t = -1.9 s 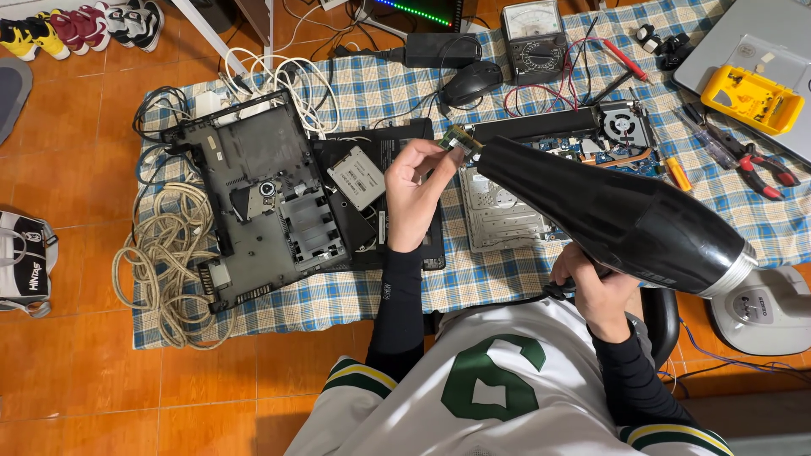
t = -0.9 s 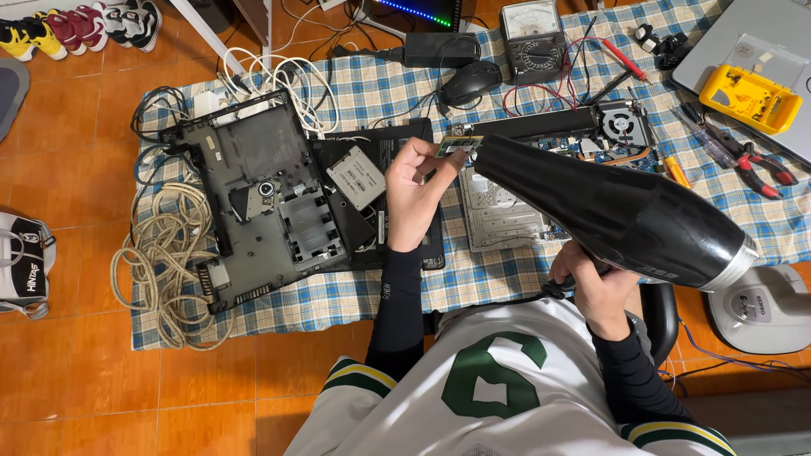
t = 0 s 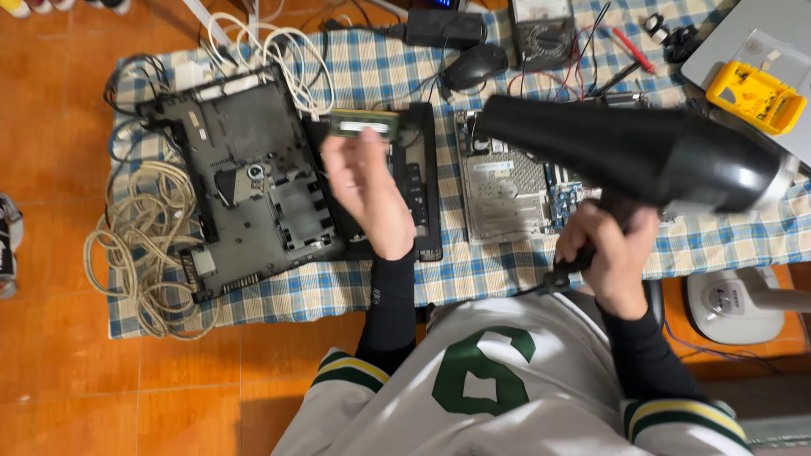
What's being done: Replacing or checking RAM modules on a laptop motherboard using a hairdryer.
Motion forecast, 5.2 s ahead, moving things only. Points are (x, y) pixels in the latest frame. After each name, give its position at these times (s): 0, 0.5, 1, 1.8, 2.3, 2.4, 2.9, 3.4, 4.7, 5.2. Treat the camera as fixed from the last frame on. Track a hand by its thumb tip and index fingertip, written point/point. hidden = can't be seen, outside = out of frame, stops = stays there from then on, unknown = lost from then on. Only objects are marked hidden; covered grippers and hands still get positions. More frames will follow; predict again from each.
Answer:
black hair dryer: (640, 152) (422, 31) (371, 43) (362, 62) stops
green RAM module: (364, 125) (308, 145) (343, 137) (414, 114) (426, 89) (424, 94) (431, 93) (465, 97) (559, 111) (551, 111)
left hand: (379, 139)/(376, 141) (314, 162)/(292, 148) (343, 145)/(321, 128) (420, 113)/(404, 111) (430, 99)/(411, 82) (429, 102)/(410, 86) (435, 102)/(418, 85) (471, 107)/(455, 84) (545, 129)/(537, 117) (545, 134)/(537, 90)
right hand: (589, 206)/(585, 228) (424, 75)/(420, 76) (377, 70)/(378, 89) outside outside outside outside outside (550, 150)/(569, 85) (547, 147)/(568, 82)

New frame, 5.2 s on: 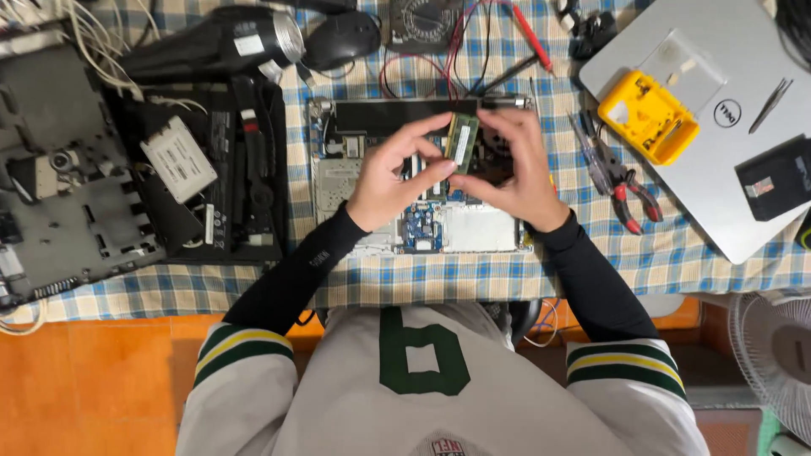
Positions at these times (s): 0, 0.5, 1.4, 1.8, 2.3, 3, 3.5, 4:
green RAM module: (461, 143) (457, 146) (453, 174) (451, 173) (455, 169) stops
left hand: (449, 170)/(447, 115) (438, 192)/(441, 115) (438, 206)/(440, 135) (438, 207)/(443, 141) (440, 204)/(442, 138) (438, 199)/(444, 132) (439, 199)/(446, 126) (441, 201)/(455, 130)
right hand: (454, 181)/(483, 113) (452, 183)/(479, 119) (455, 206)/(469, 143) (455, 205)/(469, 146) (455, 205)/(470, 137) (455, 204)/(480, 141) stops

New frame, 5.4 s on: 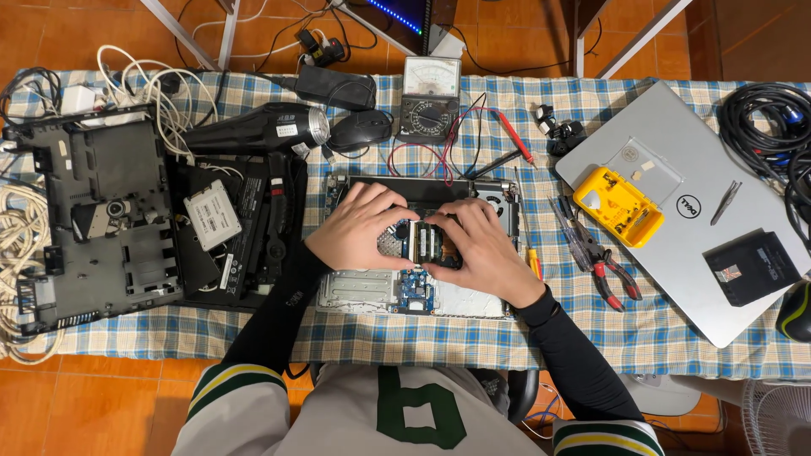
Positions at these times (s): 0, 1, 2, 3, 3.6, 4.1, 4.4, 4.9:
right hand: (427, 270)/(431, 219) (427, 268)/(431, 221) (423, 272)/(428, 222) (424, 256)/(441, 242) (420, 255)/(440, 237) (420, 255)/(439, 232) (421, 253)/(435, 225) (423, 249)/(435, 224)

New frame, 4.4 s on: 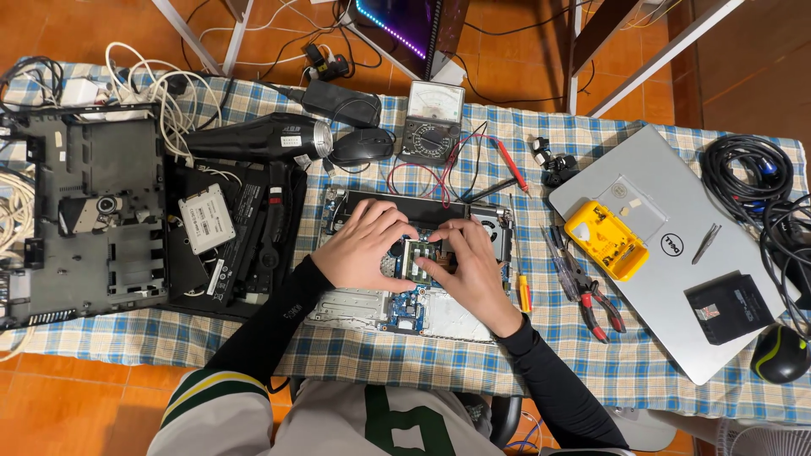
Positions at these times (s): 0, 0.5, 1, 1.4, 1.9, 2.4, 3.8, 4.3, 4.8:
green RAM module: (419, 260) (421, 259) (421, 260) (421, 259) (421, 259) (420, 259) (419, 260) (402, 258) (402, 258)
left hand: (411, 287)/(410, 235) (412, 286)/(412, 236) (413, 288)/(413, 237) (414, 289)/(414, 238) (414, 288)/(414, 237) (414, 288)/(415, 237) (412, 288)/(410, 239) (319, 181)/(347, 191) (315, 172)/(351, 172)
right hand: (419, 264)/(435, 237) (421, 260)/(435, 237) (423, 259)/(435, 238) (425, 259)/(434, 238) (425, 258)/(434, 239) (425, 259)/(433, 240) (443, 247)/(443, 233) (505, 205)/(482, 222) (524, 188)/(494, 192)

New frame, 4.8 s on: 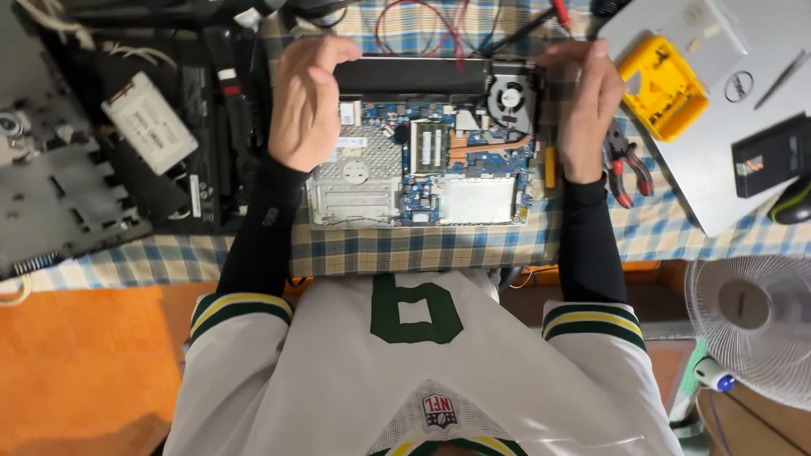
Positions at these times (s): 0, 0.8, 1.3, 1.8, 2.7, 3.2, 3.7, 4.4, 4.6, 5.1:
black and green computer mouse: (793, 201) (793, 201) (793, 201) (793, 201) (793, 201) (793, 201) outside outside stops
opened laptop with exposed blue motherboard: (424, 143) (422, 159) (421, 165) (419, 168) (422, 182) (426, 163) stops
left hand: (313, 72)/(353, 56) (343, 74)/(364, 80) (349, 86)/(359, 97) (355, 97)/(351, 103) (342, 82)/(366, 96) (362, 88)/(363, 88) (388, 104)/(370, 97) stops
right hand: (604, 51)/(550, 58) (541, 60)/(531, 66) (518, 81)/(514, 76) (518, 83)/(509, 78) (529, 82)/(517, 73) (810, 117)/outside outside outside outside outside

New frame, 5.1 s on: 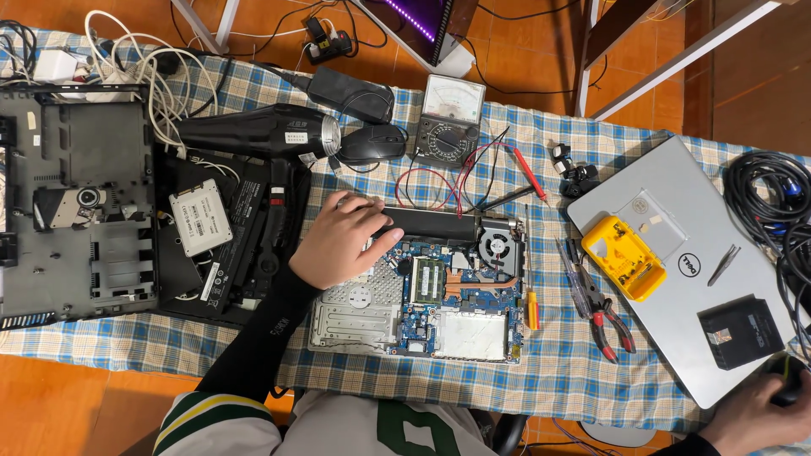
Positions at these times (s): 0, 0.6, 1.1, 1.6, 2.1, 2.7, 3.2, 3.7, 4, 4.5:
black and green computer mouse: (787, 380) (793, 386) (789, 385) (782, 383) (782, 378) (774, 383) (757, 378) (756, 378) (758, 381) (752, 376)
left hand: (396, 239)/(383, 226) (397, 239)/(385, 227) (393, 240)/(383, 227) (393, 242)/(382, 228) (392, 241)/(383, 225) (393, 243)/(383, 226) (395, 299)/(394, 253) (384, 323)/(376, 284) stops
right hand: (773, 394)/(798, 376) (782, 394)/(787, 392) (779, 396)/(783, 387) (779, 390)/(796, 375) (778, 382)/(794, 366) (763, 389)/(780, 376) (748, 380)/(774, 368) (745, 388)/(769, 367) (742, 387)/(765, 369) (737, 384)/(763, 370)

